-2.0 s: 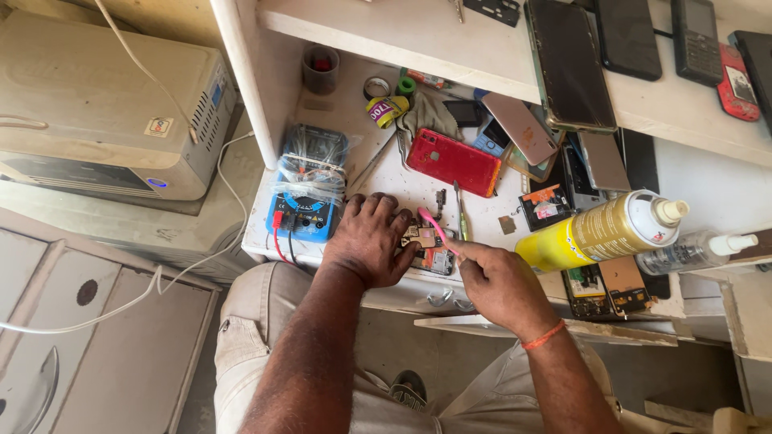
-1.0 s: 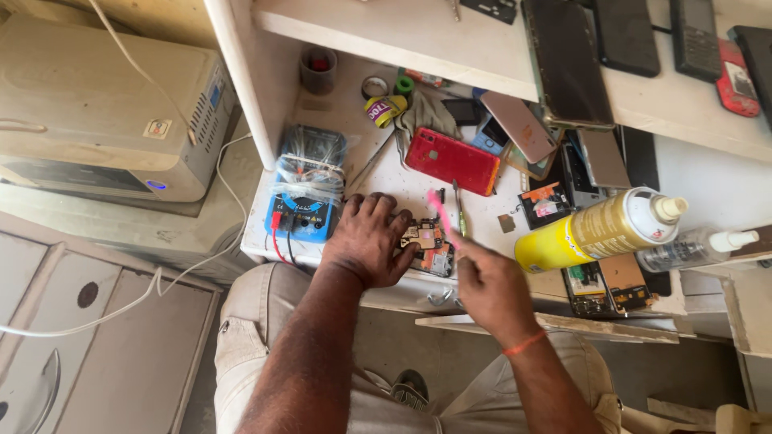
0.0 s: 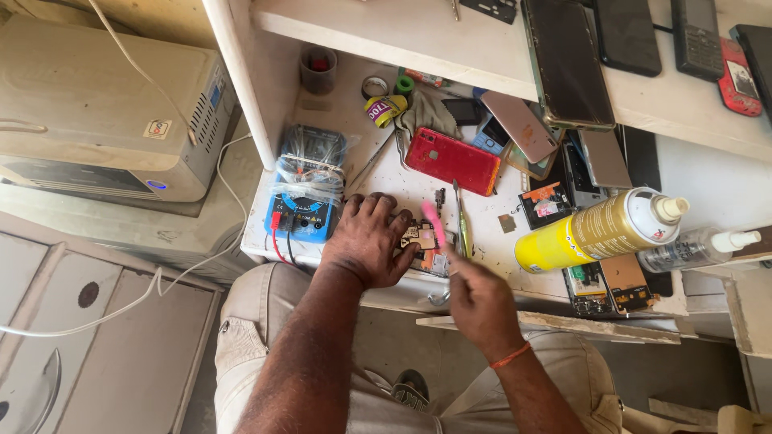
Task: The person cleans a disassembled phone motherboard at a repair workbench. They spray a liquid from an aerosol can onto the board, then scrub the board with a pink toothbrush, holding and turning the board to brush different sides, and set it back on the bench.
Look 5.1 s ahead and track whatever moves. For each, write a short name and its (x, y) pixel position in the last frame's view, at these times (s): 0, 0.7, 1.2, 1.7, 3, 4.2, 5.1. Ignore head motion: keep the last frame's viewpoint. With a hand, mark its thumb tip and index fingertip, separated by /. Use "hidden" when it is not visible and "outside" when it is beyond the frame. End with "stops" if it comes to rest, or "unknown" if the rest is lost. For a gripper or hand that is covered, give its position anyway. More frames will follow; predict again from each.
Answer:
pink toothbrush: (442, 239) (442, 237) (446, 228) (442, 238) (443, 241) (437, 199) (477, 186)
yellow-green screwdriver: (463, 227) (463, 227) (463, 227) (463, 227) (463, 227) hidden (465, 210)
right hand: (454, 270)/(446, 241) (460, 271)/(452, 241) (455, 269)/(448, 242) (453, 269)/(445, 242) (462, 270)/(453, 245) (437, 237)/(436, 221) (471, 226)/(462, 219)

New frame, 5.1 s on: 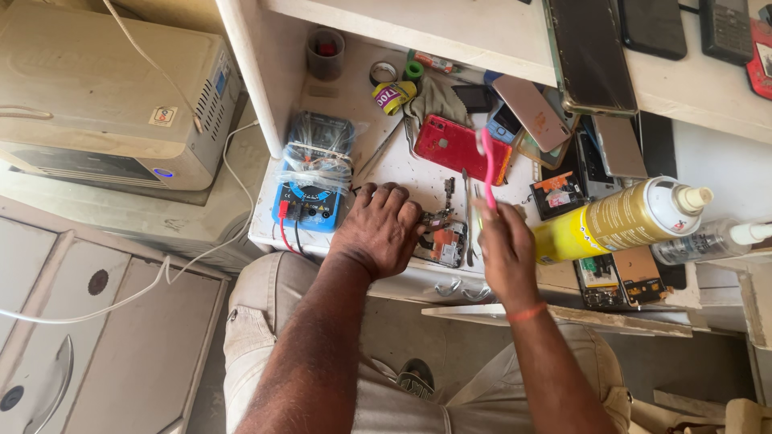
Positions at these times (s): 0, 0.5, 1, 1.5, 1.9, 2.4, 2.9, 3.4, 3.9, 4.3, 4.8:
pink toothbrush: (489, 175) (459, 240) (451, 243) (451, 244) (480, 226) (477, 181) (490, 200) (492, 194) (497, 223) (471, 247) (455, 249)
yellow-green screwdriver: (479, 199) (507, 219) stops
left hand: (419, 228)/(410, 210) (421, 228)/(410, 211) (419, 228)/(407, 209) (420, 229)/(410, 210) (418, 230)/(408, 211) (420, 230)/(410, 210) (423, 239)/(408, 200) (425, 238)/(417, 210) (425, 246)/(414, 210) stops
right hand: (481, 216)/(472, 209) (461, 273)/(465, 283) (458, 278)/(463, 287) (460, 279)/(464, 288) (474, 265)/(474, 283) (449, 227)/(470, 225) (454, 233)/(476, 241) (464, 232)/(468, 216) (478, 257)/(490, 252) (479, 278)/(476, 285) (467, 278)/(474, 287)

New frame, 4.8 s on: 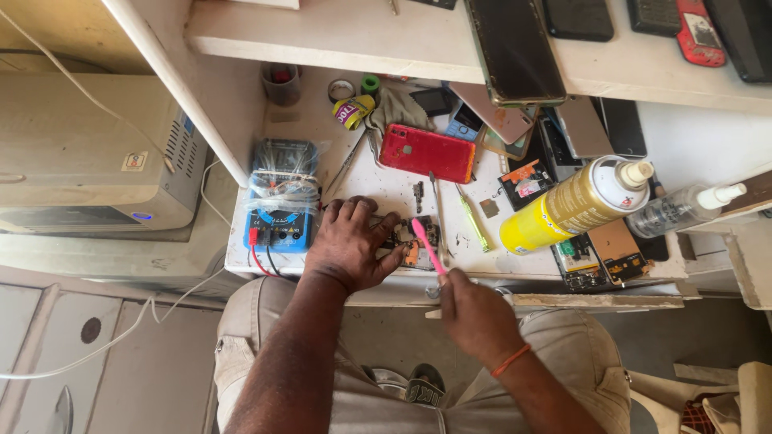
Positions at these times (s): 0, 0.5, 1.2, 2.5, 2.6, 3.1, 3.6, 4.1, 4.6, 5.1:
pink toothbrush: (431, 252) (435, 247) (434, 247) (434, 251) (435, 259) (441, 264) (465, 232) (450, 222) (464, 238) (464, 238)
right hand: (446, 279)/(455, 286) (445, 272)/(455, 283) (447, 280)/(455, 286) (449, 282)/(455, 289) (452, 294)/(458, 301) (454, 296)/(459, 305) (474, 262)/(476, 249) (458, 249)/(459, 217) (428, 268)/(436, 242) (440, 309)/(446, 275)

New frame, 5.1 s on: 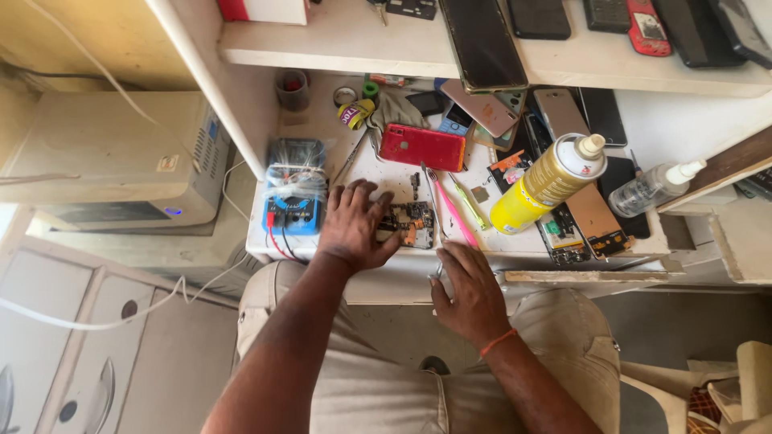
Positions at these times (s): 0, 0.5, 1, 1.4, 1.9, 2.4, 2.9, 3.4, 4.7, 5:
phone motherboard: (408, 216) (412, 212) (373, 206) (403, 191) (413, 199) stops
left hand: (397, 238)/(387, 196) (406, 221)/(403, 205) (376, 227)/(362, 211) (412, 202)/(404, 198) (423, 209)/(418, 213) (412, 220)/(395, 203) (403, 217)/(387, 192) (393, 218)/(385, 194) stops
right hand: (436, 281)/(440, 249) (437, 280)/(440, 254) (437, 274)/(442, 261) (422, 211)/(423, 203) (431, 213)/(430, 208) (434, 209)/(433, 209) (431, 207)/(429, 202) (424, 217)/(428, 186) stops

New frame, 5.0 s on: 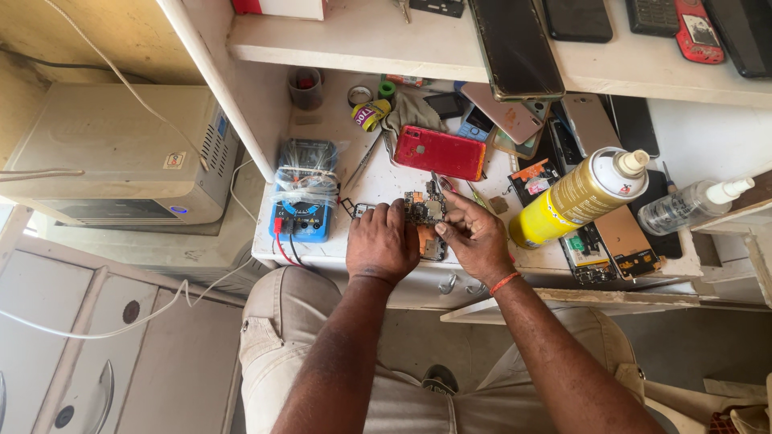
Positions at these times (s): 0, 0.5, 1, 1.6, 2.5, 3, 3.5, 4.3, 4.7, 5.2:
left hand: (408, 228)/(398, 202) (411, 229)/(400, 204) (411, 230)/(401, 205) (411, 230)/(401, 205) (411, 230)/(400, 205) (411, 231)/(400, 206) (411, 231)/(400, 206) (412, 228)/(405, 213) (411, 229)/(404, 214) (409, 229)/(404, 219)

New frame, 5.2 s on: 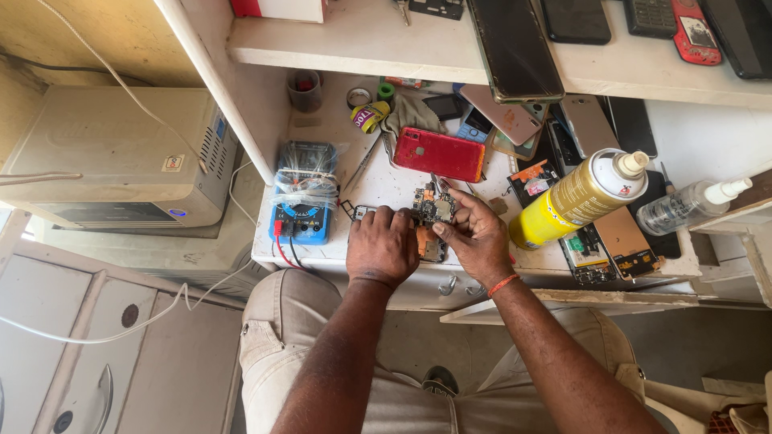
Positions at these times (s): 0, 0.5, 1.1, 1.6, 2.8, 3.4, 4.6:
right hand: (437, 227)/(450, 191) (438, 229)/(450, 190) (441, 229)/(451, 189) (441, 229)/(451, 189) (451, 227)/(453, 191) stops

